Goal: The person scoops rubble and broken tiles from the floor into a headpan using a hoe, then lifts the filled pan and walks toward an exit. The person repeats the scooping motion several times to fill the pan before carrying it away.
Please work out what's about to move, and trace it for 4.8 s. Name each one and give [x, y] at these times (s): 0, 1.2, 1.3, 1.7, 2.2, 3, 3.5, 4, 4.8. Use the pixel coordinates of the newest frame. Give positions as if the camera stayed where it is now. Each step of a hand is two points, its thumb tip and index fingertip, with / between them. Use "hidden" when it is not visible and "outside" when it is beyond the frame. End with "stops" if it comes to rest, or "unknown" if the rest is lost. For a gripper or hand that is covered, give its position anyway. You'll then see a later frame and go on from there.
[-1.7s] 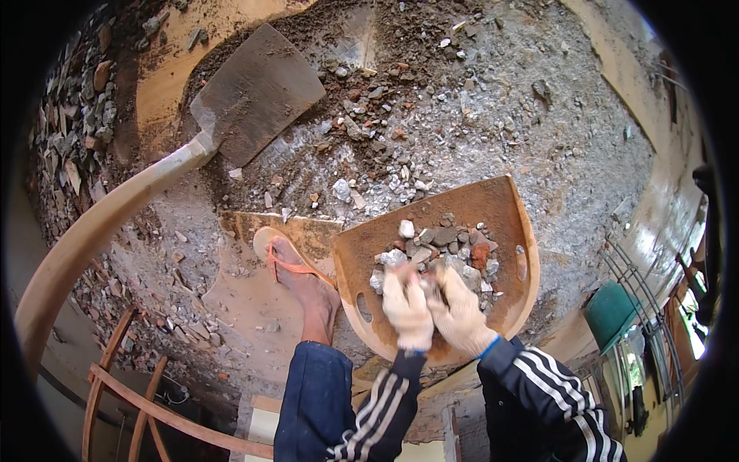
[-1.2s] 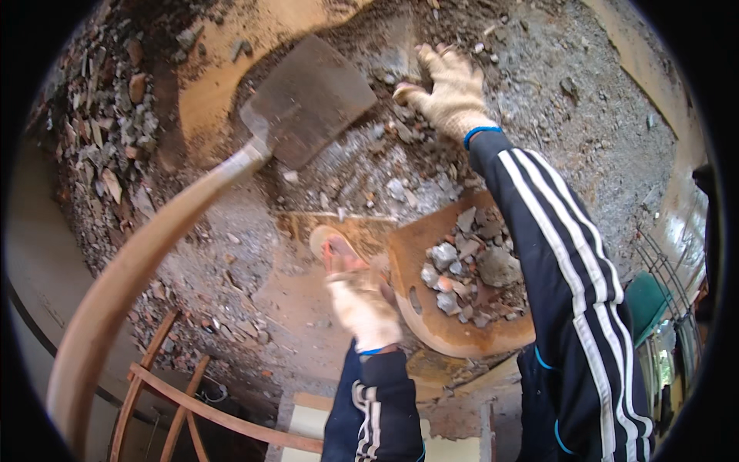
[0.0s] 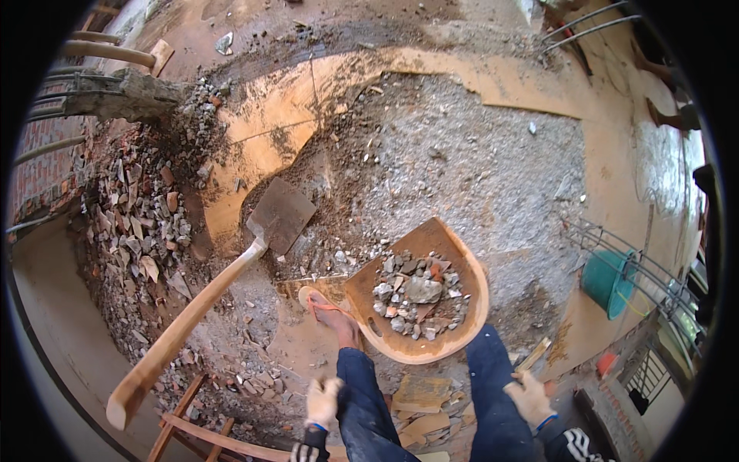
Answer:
orange scoop-shaped headpan: [418, 293] [401, 285] [390, 269] [352, 318] [249, 372] [158, 316] [178, 326] [221, 338] [210, 317]
left hand: [335, 378]/[324, 374] [356, 326]/[345, 325] [354, 317]/[339, 316] [327, 359]/[322, 359] [261, 407]/[257, 408] [171, 359]/[171, 360] [166, 342]/[168, 338] [198, 338]/[204, 342] [176, 305]/[183, 312]
right hand: [505, 386]/[514, 372] [474, 276]/[476, 259] [458, 262]/[458, 244] [427, 300]/[431, 293] [276, 355]/[271, 334] [172, 308]/[171, 286] [208, 339]/[210, 331] [252, 349]/[258, 345] [254, 321]/[257, 319]

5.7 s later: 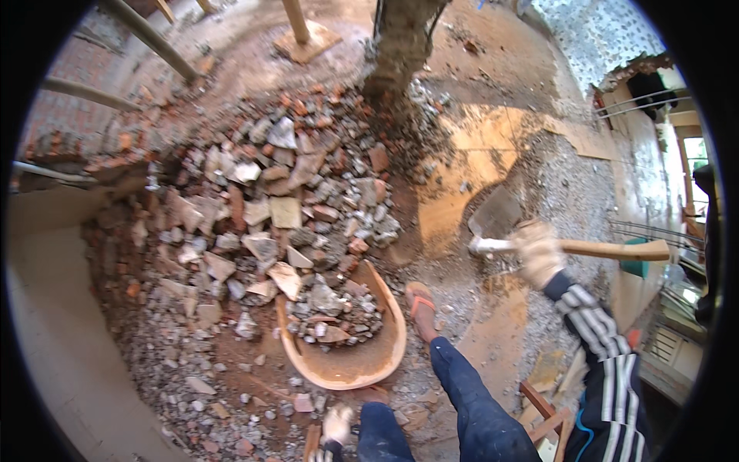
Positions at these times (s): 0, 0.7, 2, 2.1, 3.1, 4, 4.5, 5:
hoe with wooden handle: [554, 246] [532, 283] outside outside [276, 162] [309, 326] [264, 156] [257, 231]
left hand: [350, 409]/[350, 409] [343, 439]/[342, 435] [148, 444]/[162, 454] [144, 438]/[157, 447] [295, 124]/[287, 133] [332, 364]/[331, 362] [284, 121]/[278, 125] [274, 202]/[270, 210]
right hand: [523, 256]/[517, 239] [576, 343]/[582, 329] outside outside [253, 283]/[261, 276] outside [251, 299]/[265, 289] [258, 375]/[277, 366]

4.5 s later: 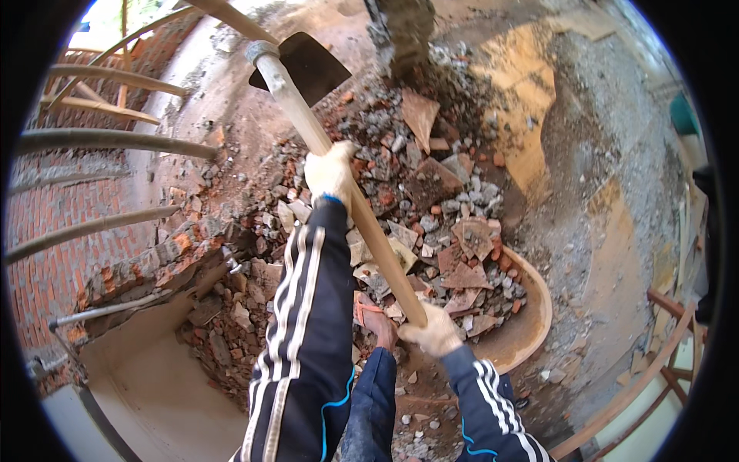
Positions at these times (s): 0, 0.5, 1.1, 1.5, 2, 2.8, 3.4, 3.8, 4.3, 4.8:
hoe with wooden handle: [344, 185] [376, 261] [455, 368] [444, 300] [394, 213] [451, 365] [392, 214] [432, 274] [475, 317] [493, 392]
left hand: [346, 141]/[340, 148] [375, 224]/[374, 233] [480, 376]/[476, 379] [484, 320]/[478, 320] [394, 183]/[384, 191] [480, 373]/[474, 370] [404, 194]/[386, 200] [443, 262]/[433, 272] [475, 288]/[472, 290] [522, 400]/[515, 398]
right hand: [400, 329]/[408, 313] [435, 399]/[449, 381] outside outside/[508, 439] [422, 351]/[425, 343] outside [419, 350]/[427, 335] [464, 422]/[470, 404] outside/[497, 460] outside

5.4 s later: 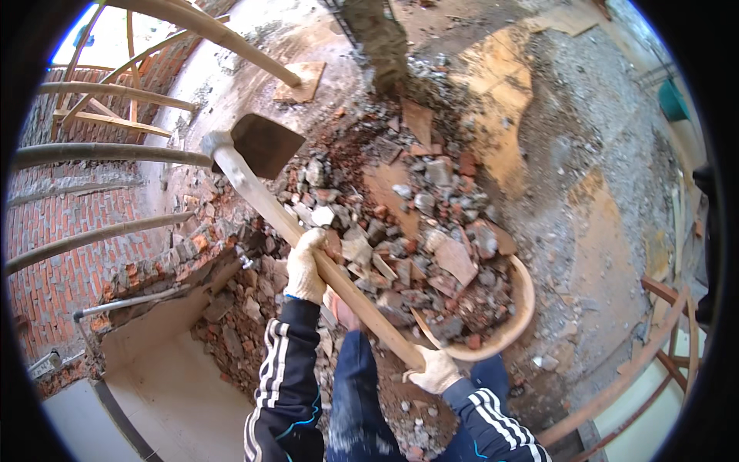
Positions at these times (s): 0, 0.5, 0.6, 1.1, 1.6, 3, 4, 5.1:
hoe with wooden handle: [309, 251] [334, 229] [347, 223] [447, 295] [446, 348] [475, 359] [452, 173] [431, 184]
left hand: [316, 227]/[319, 236] [337, 207]/[336, 214] [354, 203]/[351, 210] [458, 274]/[456, 281] [470, 352]/[468, 352] [494, 360]/[490, 362] [458, 135]/[450, 140] [458, 174]/[451, 173]
right hand: [401, 375]/[408, 343] [377, 346]/[385, 334] [387, 355]/[397, 344] [476, 442]/[489, 427] outside outside [444, 311]/[445, 298] [428, 338]/[435, 330]

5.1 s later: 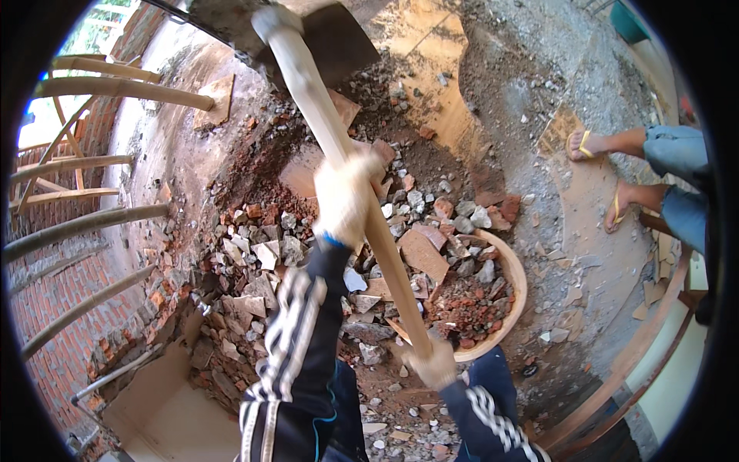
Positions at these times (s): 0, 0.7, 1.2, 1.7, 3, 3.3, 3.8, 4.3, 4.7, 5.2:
hoe with wooden handle: [352, 179] [344, 245] [385, 320] [459, 387] [422, 357] [477, 396] [309, 272] [236, 198] stops
left hand: [376, 159]/[369, 160] [343, 190]/[343, 197] [382, 269]/[384, 276] [489, 396]/[486, 392] [424, 308]/[426, 313] [498, 384]/[491, 381] [344, 314]/[339, 311] [228, 391]/[242, 378] [401, 453]/[403, 443] [377, 458]/[374, 447]
right hand: [403, 357]/[411, 345] [391, 415]/[406, 390] outside outside outside outside [351, 454]/[374, 408] [604, 378]/[603, 371] [600, 374]/[600, 374] [613, 345]/[611, 340]

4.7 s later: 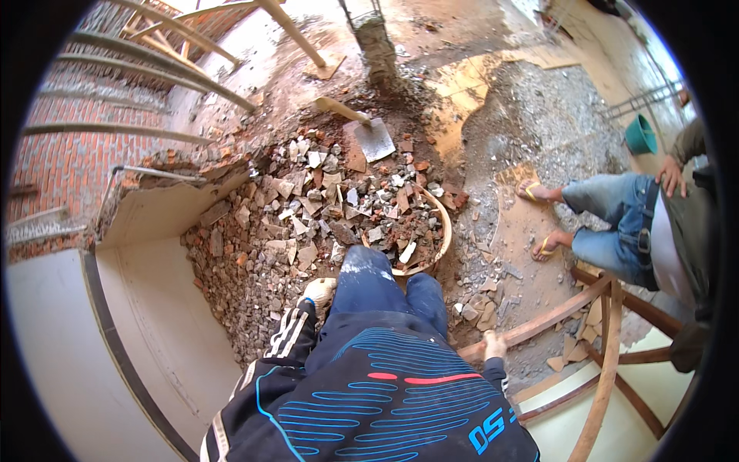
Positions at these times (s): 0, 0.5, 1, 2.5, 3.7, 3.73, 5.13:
orange scoop-shaped headpan: [410, 233] [410, 233] [410, 233] [410, 233] [410, 233] [410, 233] [384, 260]
flat grey-brown slab fragment: [343, 232] [343, 232] [343, 232] [314, 219] [364, 277] [364, 277] [357, 295]
left hand: [336, 282]/[337, 285] [321, 274]/[321, 275] [329, 256]/[325, 259] [306, 218]/[300, 219] [339, 257]/[339, 255] [338, 256]/[338, 255] [329, 246]/[335, 247]
right hand: [488, 331]/[488, 334] [495, 289]/[495, 288] [414, 324]/[428, 324] [388, 306]/[386, 307] [372, 290]/[386, 291] [379, 291]/[391, 291] [438, 270]/[436, 267]

